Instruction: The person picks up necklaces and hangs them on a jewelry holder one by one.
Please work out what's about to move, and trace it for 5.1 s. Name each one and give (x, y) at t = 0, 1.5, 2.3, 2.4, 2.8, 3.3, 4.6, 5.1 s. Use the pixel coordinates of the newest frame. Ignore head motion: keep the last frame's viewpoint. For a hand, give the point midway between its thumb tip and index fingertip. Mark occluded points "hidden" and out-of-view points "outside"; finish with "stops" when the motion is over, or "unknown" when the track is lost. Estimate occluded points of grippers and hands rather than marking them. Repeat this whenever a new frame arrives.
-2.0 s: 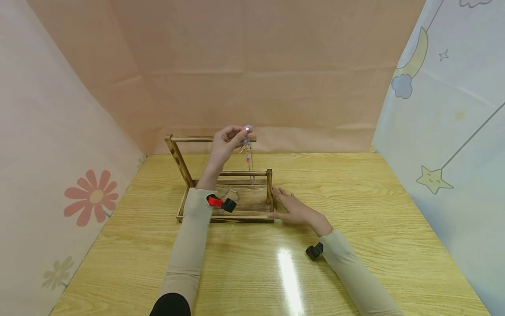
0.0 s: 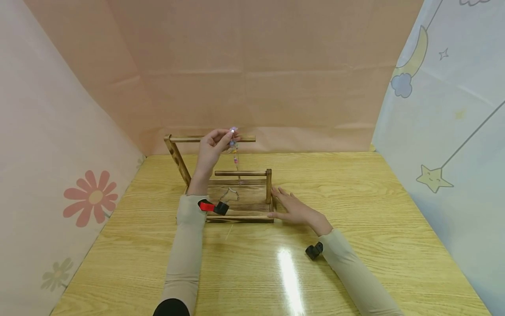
colorful bead necklace: (235, 154) (225, 154) (218, 154) (217, 154) (213, 155) (210, 155) (200, 156) (195, 158)
left hand: (235, 133) (223, 133) (216, 132) (215, 133) (210, 133) (206, 133) (194, 134) (188, 135)

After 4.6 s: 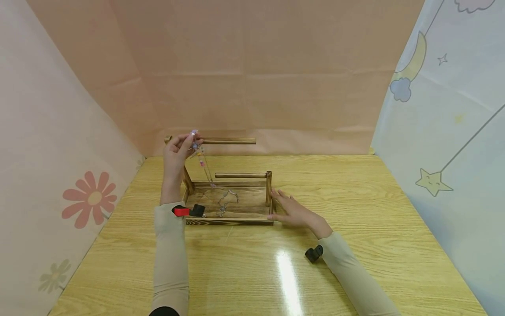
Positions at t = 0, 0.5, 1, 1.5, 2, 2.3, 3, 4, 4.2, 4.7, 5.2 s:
left hand: (195, 136) (189, 137) (186, 138) (182, 141) (185, 146) (187, 147) (187, 151) (183, 159) (183, 162) (191, 170) (197, 175)

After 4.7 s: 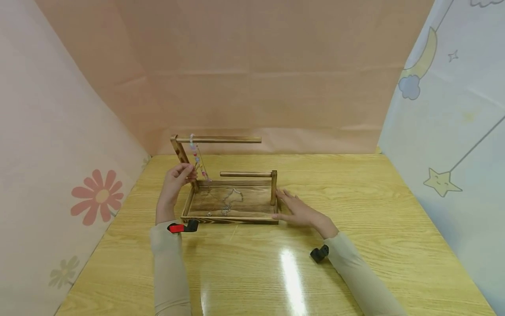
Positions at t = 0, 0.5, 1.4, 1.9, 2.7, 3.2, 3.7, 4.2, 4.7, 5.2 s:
left hand: (195, 169) (201, 174) (213, 177) (217, 178) (221, 180) (223, 183) (224, 186) (226, 187) stops

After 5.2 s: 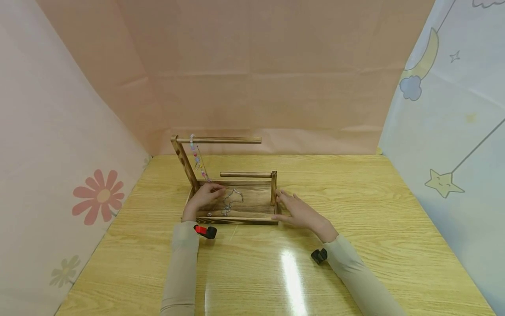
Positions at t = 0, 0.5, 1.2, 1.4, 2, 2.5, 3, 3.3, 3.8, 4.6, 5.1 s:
left hand: (227, 191) (230, 195) (232, 200) (231, 199) (231, 201) (229, 202) (227, 200) (228, 200) (229, 200) (231, 199) (230, 192)

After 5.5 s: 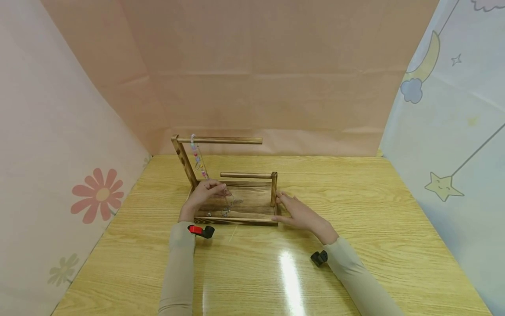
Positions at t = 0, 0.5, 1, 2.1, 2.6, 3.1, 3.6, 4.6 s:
thin chain necklace: (230, 201) (228, 200) (226, 199) (225, 197) (224, 197) (223, 196) (222, 195) (218, 190)
left hand: (228, 190) (225, 186) (223, 184) (220, 179) (218, 179) (217, 177) (215, 176) (211, 171)

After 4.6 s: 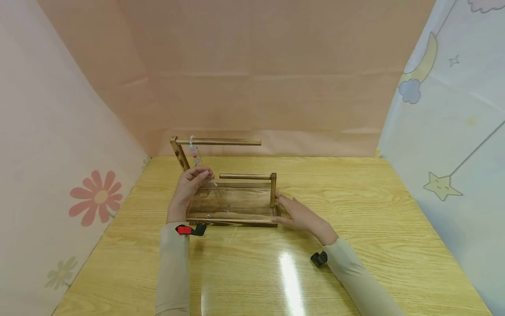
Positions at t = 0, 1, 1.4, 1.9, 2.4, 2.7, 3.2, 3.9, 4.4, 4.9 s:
thin chain necklace: (218, 191) (218, 188) (220, 186) (221, 182) (222, 179) (224, 179) (226, 177) (232, 177) (238, 176) (239, 176)
left hand: (211, 172) (215, 167) (216, 164) (217, 161) (218, 158) (220, 157) (222, 155) (231, 155) (235, 154) (238, 153)

